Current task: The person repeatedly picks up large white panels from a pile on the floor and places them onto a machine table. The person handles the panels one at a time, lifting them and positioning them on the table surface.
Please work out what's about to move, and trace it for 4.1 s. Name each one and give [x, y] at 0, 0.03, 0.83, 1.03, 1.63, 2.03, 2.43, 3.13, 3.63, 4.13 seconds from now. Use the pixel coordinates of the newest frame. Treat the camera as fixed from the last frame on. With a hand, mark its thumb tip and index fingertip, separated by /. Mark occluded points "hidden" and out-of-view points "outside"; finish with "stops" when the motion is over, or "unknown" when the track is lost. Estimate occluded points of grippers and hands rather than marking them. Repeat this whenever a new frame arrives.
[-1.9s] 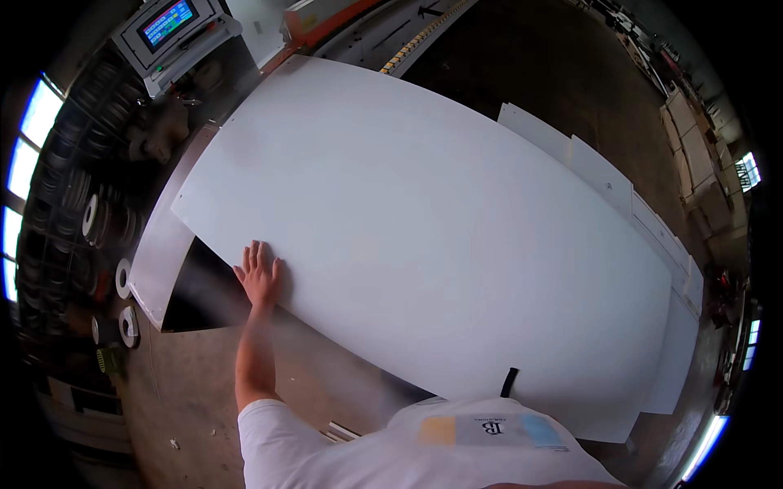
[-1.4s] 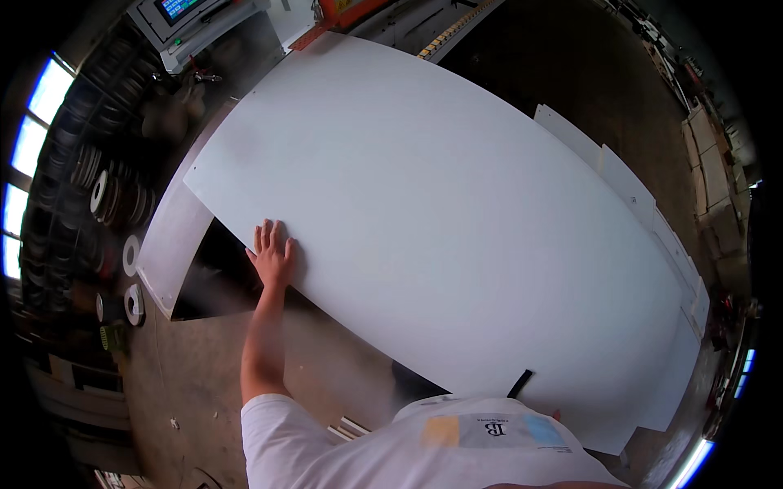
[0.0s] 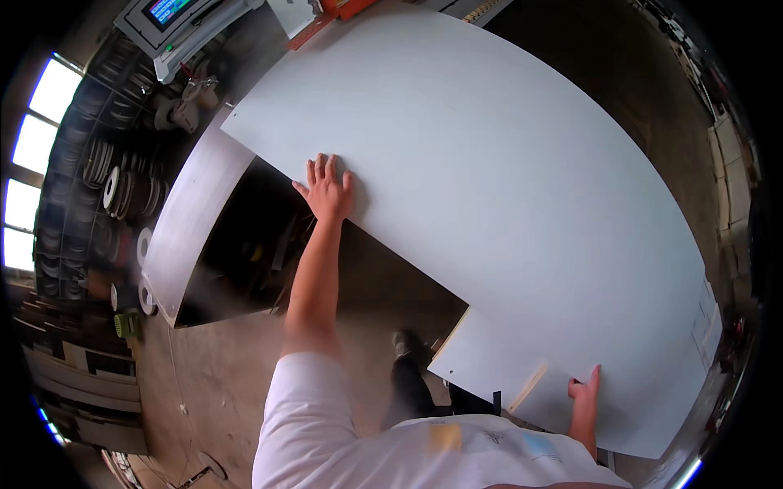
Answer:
large white panel: [489, 196] [492, 197] [583, 75] stops
left hand: [347, 173]/[331, 156] [349, 170]/[333, 153] [373, 243]/[374, 225] [330, 312]/[333, 306] [345, 177]/[346, 171] [347, 121]/[349, 139] [356, 130]/[354, 142] [389, 98]/[384, 88] [600, 212]/[604, 213] [655, 277]/[666, 273]
right hand: [601, 363]/[590, 363] [601, 360]/[591, 361] [579, 387]/[573, 373] unknown

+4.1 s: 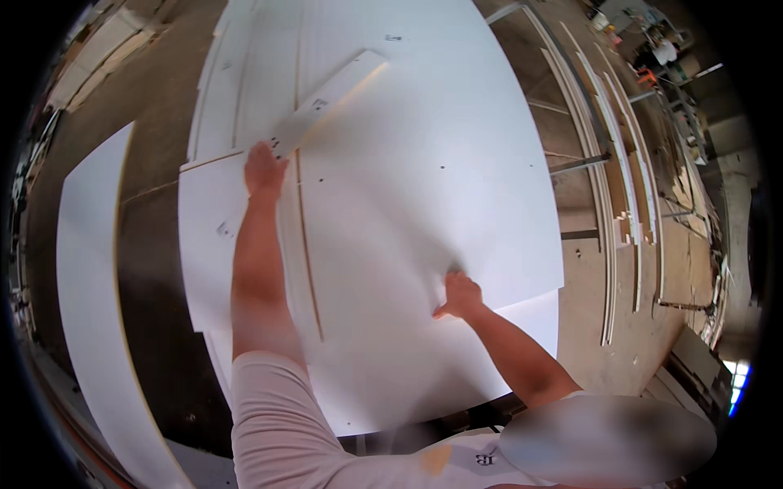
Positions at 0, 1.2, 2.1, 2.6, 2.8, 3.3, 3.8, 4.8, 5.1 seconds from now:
short white board with holes: [328, 101] [403, 420] outside outside outside outside outside outside outside
left hand: [285, 162]/[266, 145] [441, 454]/[406, 453] outside outside outside outside outside outside outside
right hand: [437, 317]/[453, 283] [417, 408]/[402, 402] outside outside outside outside outside outside outside

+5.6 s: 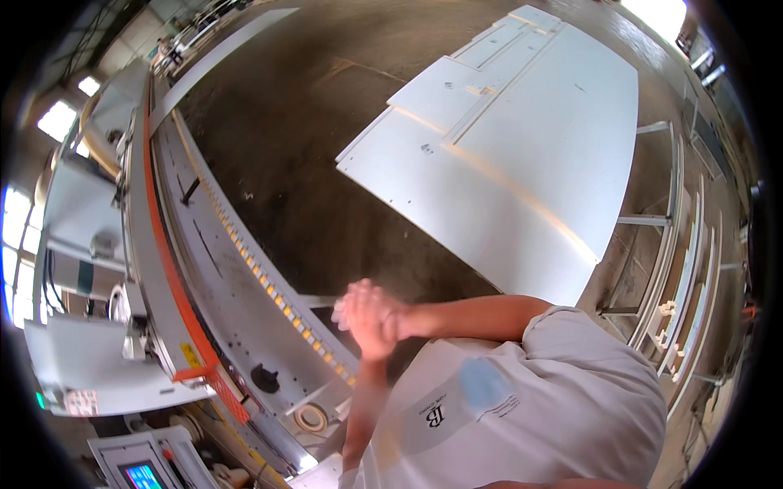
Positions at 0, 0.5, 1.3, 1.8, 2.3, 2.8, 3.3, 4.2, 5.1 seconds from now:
long narrow white strip: hidden [505, 50] [505, 50] [500, 46] [466, 74] [436, 94] [421, 191] [298, 461] outside
left hand: [388, 320]/[372, 295] [388, 305]/[382, 297] [465, 118]/[460, 107] [471, 104]/[464, 93] [399, 184]/[387, 158] [387, 201]/[372, 180] [385, 350]/[354, 329] [369, 468]/[343, 469] [308, 434]/[297, 430]
right hand: [364, 283]/[344, 296] [452, 228]/[451, 234] [500, 194]/[524, 194] [499, 196]/[523, 197] [500, 197]/[524, 196] [503, 193]/[527, 190] [428, 195]/[423, 203] [361, 425]/[358, 414] [387, 387]/[384, 378]

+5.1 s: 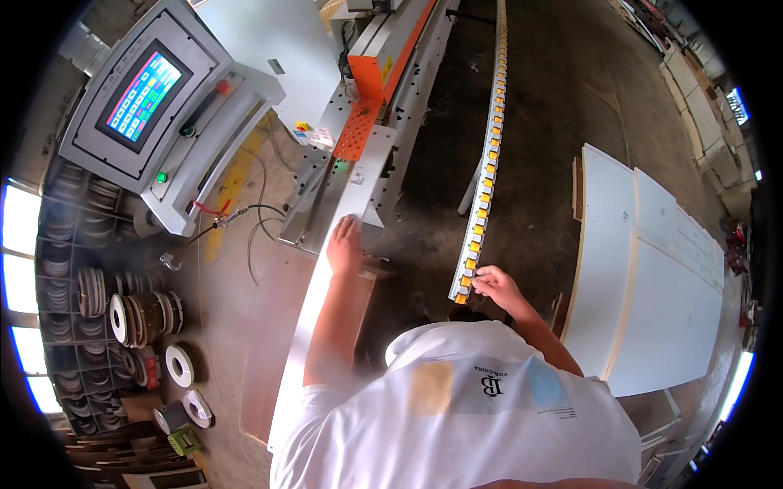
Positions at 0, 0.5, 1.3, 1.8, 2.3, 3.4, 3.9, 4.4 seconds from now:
long narrow white strip: [318, 287] [303, 270] [307, 245] [306, 257] [305, 250] [346, 189] [460, 182] hidden
left hand: [355, 234]/[354, 221] [333, 221]/[331, 211] [343, 181]/[340, 170] [308, 322]/[302, 312] [299, 347]/[296, 344] [333, 242]/[330, 236] [583, 279]/[596, 264] [554, 238]/[554, 233]
right hand: [477, 283]/[477, 275] [508, 308]/[511, 305] [516, 327]/[521, 323] [504, 299]/[505, 298] [485, 279]/[487, 275] [509, 315]/[507, 315] [590, 244]/[567, 235] [609, 267]/[601, 268]

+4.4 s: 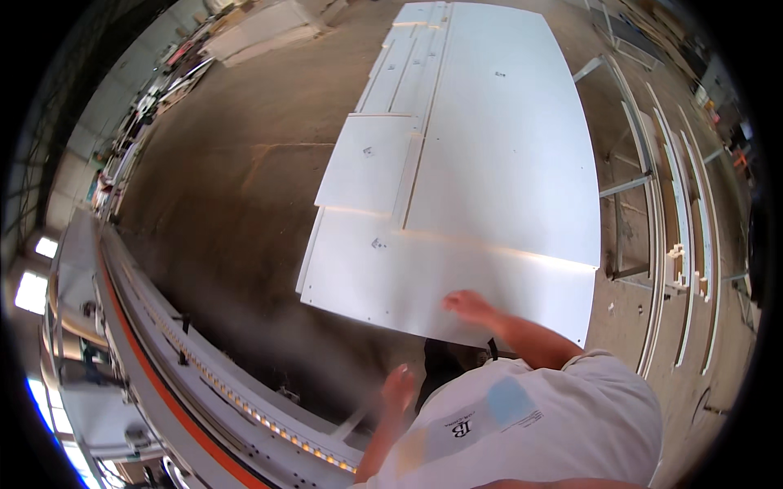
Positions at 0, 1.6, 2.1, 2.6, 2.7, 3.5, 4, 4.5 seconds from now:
long narrow white strip with holes: [428, 73] [407, 101] [399, 173] [559, 297] [594, 307] [688, 353] [737, 283] [733, 253]
left hand: [409, 372]/[404, 364] [379, 208]/[374, 202] [383, 292]/[372, 282] [528, 322]/[516, 318] [558, 334]/[551, 332] [640, 354]/[639, 353] [672, 338]/[671, 332] [657, 396]/[651, 396]

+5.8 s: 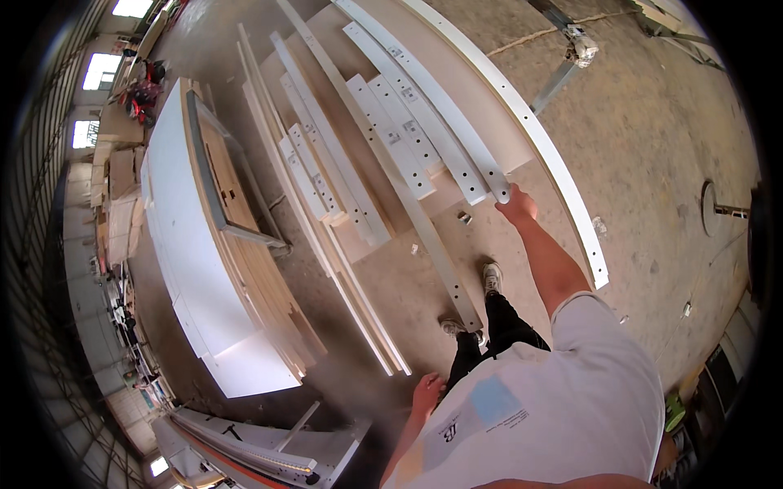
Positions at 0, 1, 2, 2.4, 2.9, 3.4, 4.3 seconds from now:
long narrow white strip with holes: [428, 92] [404, 92] [404, 92] [404, 92] hidden hidden hidden
left hand: [444, 384]/[440, 375] [447, 383]/[446, 377] [418, 437]/[420, 435] [392, 441]/[391, 437] [319, 439]/[321, 435] [281, 432]/[282, 429] [213, 360]/[214, 356]
right hand: [496, 208]/[511, 188] [518, 255]/[531, 237] [386, 377]/[395, 377] [350, 382]/[360, 377] [286, 389]/[291, 387] [255, 393]/[259, 391] [241, 391]/[243, 375]

